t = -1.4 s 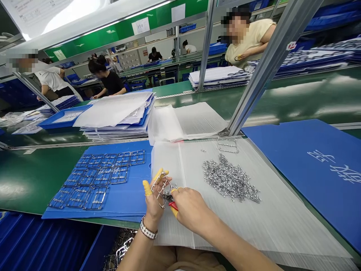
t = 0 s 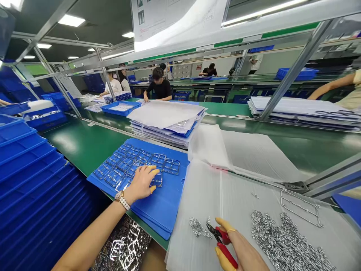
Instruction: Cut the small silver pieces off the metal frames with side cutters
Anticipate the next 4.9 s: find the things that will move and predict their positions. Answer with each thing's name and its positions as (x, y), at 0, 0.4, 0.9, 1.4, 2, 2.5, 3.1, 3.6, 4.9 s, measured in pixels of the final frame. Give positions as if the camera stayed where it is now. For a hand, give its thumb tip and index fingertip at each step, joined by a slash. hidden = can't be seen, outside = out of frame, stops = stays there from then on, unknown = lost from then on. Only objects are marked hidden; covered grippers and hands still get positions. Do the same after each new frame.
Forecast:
red-handled side cutters: hidden (219, 247) (201, 228) (196, 226) (198, 227) (199, 227) (209, 225) (209, 225) (211, 232)
silver metal frame: (154, 179) (157, 184) (186, 215) (188, 218) (190, 217) (191, 218) (195, 223) (196, 223) (195, 216)
left hand: (155, 187)/(160, 174) (162, 192)/(163, 170) (177, 195)/(189, 189) (175, 196)/(193, 195) (177, 196)/(194, 196) (179, 199)/(196, 197) (181, 198)/(201, 203) (183, 199)/(201, 202) (177, 192)/(198, 195)

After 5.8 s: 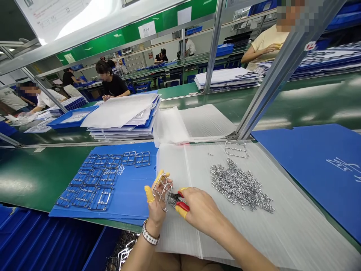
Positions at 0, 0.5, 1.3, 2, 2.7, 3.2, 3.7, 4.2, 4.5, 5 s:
red-handled side cutters: (180, 201) (177, 182) (194, 192) (175, 207) (174, 205) (182, 197) stops
silver metal frame: (162, 191) (169, 190) (177, 186) (163, 198) (165, 199) (169, 201) (169, 201) (168, 200) (170, 201) (171, 203)
left hand: (147, 185)/(163, 174) (182, 203)/(170, 176) (170, 200)/(164, 177) (149, 183)/(164, 175) (153, 185)/(168, 178) (154, 184)/(173, 179) (155, 184)/(172, 179) (156, 185)/(171, 179) (157, 185)/(174, 180) (157, 185)/(174, 181)
right hand: (180, 203)/(181, 200) (170, 186)/(171, 183) (187, 189)/(188, 184) (175, 208)/(171, 198) (175, 203)/(174, 201) (182, 197)/(184, 195) (182, 196)/(185, 196) (185, 197)/(185, 196) stops

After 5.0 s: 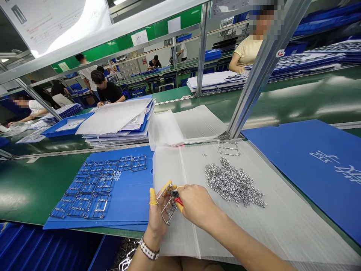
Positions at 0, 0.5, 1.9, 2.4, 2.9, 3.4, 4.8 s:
red-handled side cutters: (178, 199) (182, 203) (175, 208) (187, 196) (179, 200) (190, 205) (172, 209)
silver metal frame: (168, 205) (162, 199) (160, 194) (112, 232) hidden hidden hidden
silver metal frame: (139, 163) (139, 163) (139, 163) (139, 163) (139, 163) (143, 166) (164, 203)
left hand: (153, 187)/(170, 183) (147, 183)/(164, 178) (143, 184)/(161, 177) (106, 225)/(119, 206) (136, 174)/(137, 170) (151, 176)/(148, 157) (158, 196)/(165, 183)
right hand: (182, 199)/(181, 196) (184, 204)/(184, 201) (181, 208)/(179, 205) (185, 197)/(184, 191) (175, 204)/(168, 190) (187, 205)/(179, 191) (173, 208)/(174, 204)

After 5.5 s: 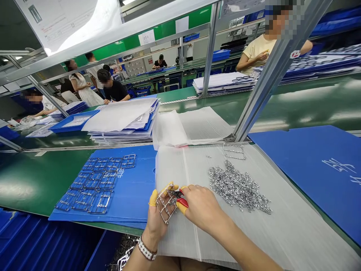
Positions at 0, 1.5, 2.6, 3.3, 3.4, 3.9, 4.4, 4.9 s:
red-handled side cutters: (181, 199) (183, 208) (188, 184) (162, 226) (168, 216) (172, 203) (174, 206) (180, 196)
silver metal frame: (168, 204) (164, 195) (175, 194) (164, 194) (162, 195) (163, 200) (166, 201) (167, 202)
left hand: (157, 189)/(172, 185) (151, 183)/(167, 177) (179, 203)/(172, 177) (149, 179)/(163, 174) (147, 180)/(162, 176) (150, 185)/(165, 179) (153, 186)/(168, 180) (154, 186)/(170, 180)
right hand: (181, 199)/(184, 198) (183, 207)/(184, 202) (178, 186)/(181, 187) (167, 222)/(156, 211) (168, 216)/(160, 202) (170, 204)/(171, 200) (175, 205)/(175, 200) (179, 197)/(183, 197)

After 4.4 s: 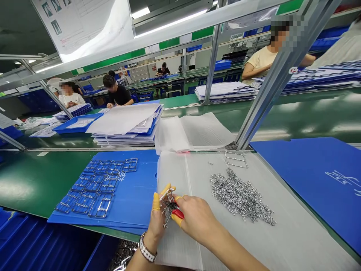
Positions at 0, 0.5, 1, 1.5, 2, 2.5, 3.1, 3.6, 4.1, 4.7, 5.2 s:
red-handled side cutters: (177, 212) (182, 202) (184, 203) (183, 208) (182, 209) (179, 216) (177, 216) (191, 208) (180, 205) (189, 208) (172, 207)
silver metal frame: (168, 207) (169, 207) (168, 207) (167, 203) (167, 202) (167, 202) (167, 203) (148, 208) hidden hidden hidden
silver metal frame: (130, 165) (130, 165) (130, 165) (130, 165) (130, 165) (130, 165) (130, 165) (130, 165) (130, 165) (135, 170) (158, 200)
left hand: (156, 191)/(170, 185) (157, 190)/(173, 186) (154, 189)/(169, 185) (153, 188)/(171, 184) (153, 189)/(170, 184) (151, 186)/(168, 181) (152, 189)/(167, 182) (140, 196)/(150, 186) (113, 194)/(115, 184) (135, 163)/(136, 154) (146, 186)/(159, 178)
right hand: (177, 211)/(177, 206) (181, 203)/(185, 203) (184, 204)/(187, 202) (184, 211)/(186, 206) (185, 210)/(185, 207) (180, 217)/(182, 213) (180, 216)/(180, 212) (193, 210)/(190, 201) (177, 207)/(172, 196) (189, 209)/(181, 196) (173, 208)/(170, 197)

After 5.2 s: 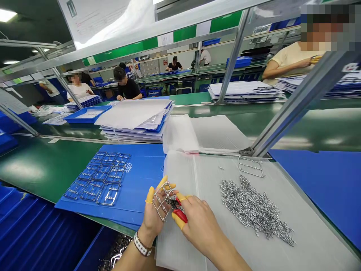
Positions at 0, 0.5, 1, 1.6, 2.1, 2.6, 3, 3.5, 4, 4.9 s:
red-handled side cutters: (179, 211) (178, 215) (180, 215) (186, 205) (188, 211) (189, 211) (184, 217) (184, 217) (195, 202) (171, 235)
silver metal frame: (164, 201) (168, 206) (169, 207) (172, 207) (169, 203) (169, 202) (171, 199) (172, 199) (171, 200) (169, 201)
left hand: (152, 186)/(166, 178) (155, 192)/(170, 184) (157, 192)/(173, 185) (160, 191)/(177, 187) (155, 187)/(174, 183) (155, 187)/(174, 182) (157, 186)/(175, 182) (159, 186)/(175, 181) unknown
right hand: (180, 212)/(176, 199) (178, 215)/(176, 208) (182, 214)/(181, 207) (189, 206)/(189, 203) (192, 212)/(192, 209) (195, 213)/(193, 208) (186, 216)/(185, 209) (187, 217)/(186, 210) (187, 204)/(188, 203) (178, 218)/(167, 216)

